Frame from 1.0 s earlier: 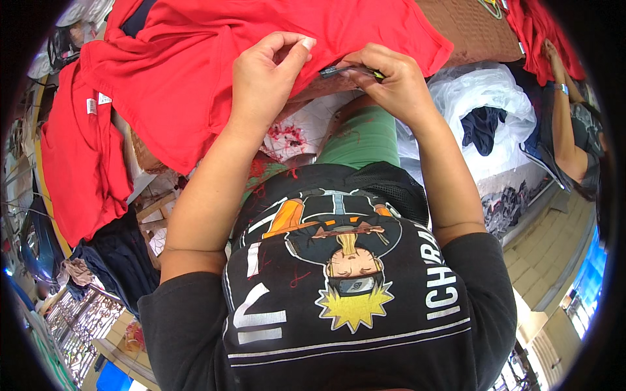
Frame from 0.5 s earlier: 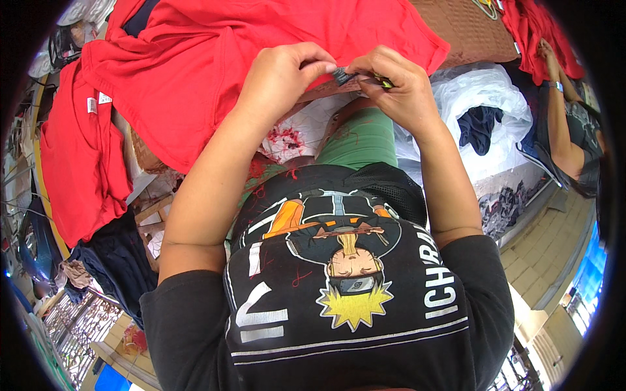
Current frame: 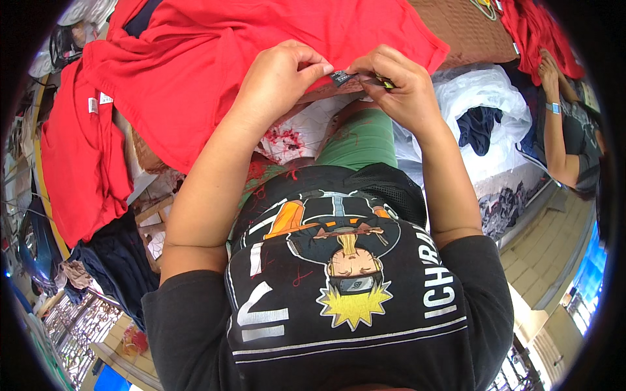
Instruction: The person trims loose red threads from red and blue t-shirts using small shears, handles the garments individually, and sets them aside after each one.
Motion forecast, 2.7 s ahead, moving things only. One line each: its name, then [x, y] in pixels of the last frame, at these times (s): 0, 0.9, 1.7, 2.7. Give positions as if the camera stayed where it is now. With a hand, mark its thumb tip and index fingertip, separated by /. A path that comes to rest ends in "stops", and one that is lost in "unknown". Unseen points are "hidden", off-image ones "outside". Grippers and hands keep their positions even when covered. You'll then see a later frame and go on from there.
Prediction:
red t-shirt: [240, 41] [236, 36] [230, 32] [235, 19]
small yellow and black thread shears: [382, 81] [378, 60] [349, 58] [440, 9]
left hand: [327, 69]/[319, 61] [314, 50]/[313, 51] [309, 43]/[312, 47] [261, 45]/[264, 39]
right hand: [363, 82]/[353, 67] [354, 59]/[348, 48] [327, 58]/[340, 53] [413, 20]/[410, 13]

